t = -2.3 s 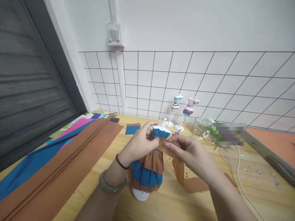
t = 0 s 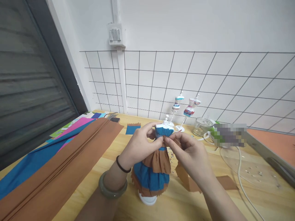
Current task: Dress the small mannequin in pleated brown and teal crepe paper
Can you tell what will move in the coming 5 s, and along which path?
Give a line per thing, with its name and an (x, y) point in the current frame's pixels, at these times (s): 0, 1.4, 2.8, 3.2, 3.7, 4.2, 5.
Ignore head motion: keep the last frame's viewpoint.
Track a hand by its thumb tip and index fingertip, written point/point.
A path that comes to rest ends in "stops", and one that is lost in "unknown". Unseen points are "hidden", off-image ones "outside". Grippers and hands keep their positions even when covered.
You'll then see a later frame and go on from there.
small mannequin in teal and brown dress: (155, 162) (156, 164) (147, 168) (144, 166) (146, 161) stops
brown crepe paper strip: (184, 177) (184, 179) (161, 142) (177, 172) (179, 174) stops
left hand: (162, 138)/(166, 128) (163, 139)/(167, 131) (156, 134)/(154, 133) (158, 134)/(157, 131) (160, 136)/(162, 126) (162, 139)/(162, 125) (158, 132)/(159, 126)
right hand: (167, 139)/(168, 144) (166, 139)/(166, 145) (161, 148)/(155, 148) (171, 138)/(169, 138) (162, 141)/(163, 146) (162, 140)/(163, 144) (166, 140)/(169, 149)

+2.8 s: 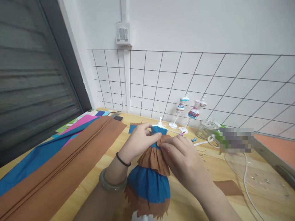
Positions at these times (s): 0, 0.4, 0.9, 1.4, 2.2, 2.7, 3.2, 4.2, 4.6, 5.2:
small mannequin in teal and brown dress: (151, 168) (148, 166) (150, 161) (151, 162) (150, 162) (150, 163) (150, 162) (151, 163) stops
brown crepe paper strip: (166, 142) (182, 173) (183, 176) (184, 177) (184, 175) (184, 174) (184, 175) (185, 175) stops
left hand: (161, 134)/(159, 133) (163, 134)/(162, 131) (165, 137)/(167, 126) (167, 140)/(167, 126) (163, 132)/(164, 126) (164, 142)/(165, 127) (166, 140)/(166, 127) (167, 141)/(170, 127) (167, 142)/(171, 128) (168, 138)/(167, 128)
right hand: (166, 149)/(159, 148) (177, 139)/(175, 139) (166, 142)/(168, 147) (167, 141)/(167, 145) (171, 141)/(173, 150) (170, 143)/(171, 154) (168, 145)/(164, 150) (168, 143)/(172, 152) (168, 142)/(173, 152) (167, 143)/(168, 147)

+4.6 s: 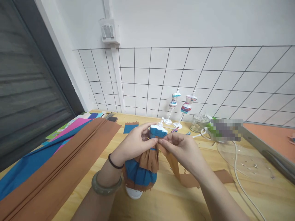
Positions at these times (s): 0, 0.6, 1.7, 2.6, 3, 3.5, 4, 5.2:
left hand: (158, 139)/(162, 125) (159, 135)/(159, 125) (159, 137)/(158, 124) (158, 137)/(159, 126) (157, 137)/(159, 122) (154, 136)/(156, 120) (155, 137)/(157, 120) (158, 138)/(160, 121)
right hand: (159, 139)/(165, 149) (158, 140)/(160, 144) (161, 140)/(162, 140) (160, 139)/(159, 144) (158, 140)/(161, 145) stops

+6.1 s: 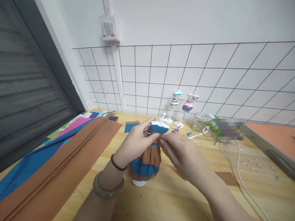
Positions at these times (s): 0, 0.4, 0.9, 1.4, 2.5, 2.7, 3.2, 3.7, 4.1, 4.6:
small mannequin in teal and brown dress: (147, 155) (148, 156) (148, 157) (149, 160) (147, 157) (147, 158) (147, 158) (149, 159) (147, 162) (144, 166)
brown crepe paper strip: (180, 173) (181, 169) (181, 169) (182, 170) (184, 171) (185, 172) (184, 170) (185, 170) (185, 169) (159, 138)
left hand: (161, 134)/(162, 118) (160, 134)/(160, 118) (161, 137)/(163, 120) (164, 136)/(162, 129) (159, 137)/(160, 129) (159, 138)/(160, 129) (159, 139)/(161, 128) (161, 137)/(160, 130) (162, 135)/(158, 129) (158, 129)/(153, 129)
right hand: (163, 141)/(160, 146) (163, 139)/(164, 145) (163, 140)/(165, 148) (162, 139)/(167, 147) (165, 141)/(162, 145) (164, 141)/(159, 144) (162, 140)/(163, 142) (162, 137)/(163, 140) (163, 137)/(164, 137) (161, 142)/(156, 144)

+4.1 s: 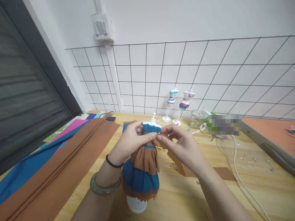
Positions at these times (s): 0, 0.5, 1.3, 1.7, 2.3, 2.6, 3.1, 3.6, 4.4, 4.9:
brown crepe paper strip: (182, 168) (155, 137) (171, 162) (173, 163) stops
left hand: (158, 134)/(154, 129) (154, 129)/(149, 128) (155, 136)/(154, 128) (155, 140)/(154, 129) (153, 140)/(151, 130) (153, 140)/(151, 131) (152, 143)/(152, 130) (153, 139)/(153, 131) (154, 140)/(154, 130) (156, 136)/(153, 130)
right hand: (159, 136)/(161, 136) (157, 142)/(152, 143) (158, 137)/(156, 133) (155, 140)/(160, 147) (157, 143)/(157, 147) (158, 143)/(155, 147) (156, 142)/(156, 147) (155, 144)/(152, 148) (155, 139)/(158, 143) (156, 137)/(158, 138)

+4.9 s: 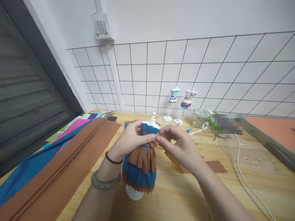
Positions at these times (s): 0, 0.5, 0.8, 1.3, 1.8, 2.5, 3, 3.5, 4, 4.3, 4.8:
small mannequin in teal and brown dress: (142, 158) (145, 163) (145, 163) (139, 160) (137, 159) (148, 158) (142, 158) (139, 160) (138, 160) (139, 158) (141, 160)
brown crepe paper strip: (177, 163) (168, 158) (167, 159) (154, 136) (154, 135) (175, 162) (172, 162) stops
left hand: (158, 136)/(155, 129) (156, 131)/(153, 127) (155, 130)/(151, 128) (155, 128)/(150, 123) (153, 129)/(152, 122) (156, 141)/(156, 118) (157, 144)/(155, 120) (153, 142)/(154, 125) (153, 140)/(154, 125) (152, 141)/(154, 125) (151, 142)/(149, 116)
right hand: (158, 136)/(160, 138) (158, 142)/(152, 140) (160, 141)/(154, 138) (155, 146)/(150, 147) (155, 147)/(149, 148) (159, 141)/(163, 147) (155, 140)/(159, 148) (154, 140)/(158, 145) (154, 140)/(159, 142) (154, 143)/(159, 140) (154, 143)/(155, 146)

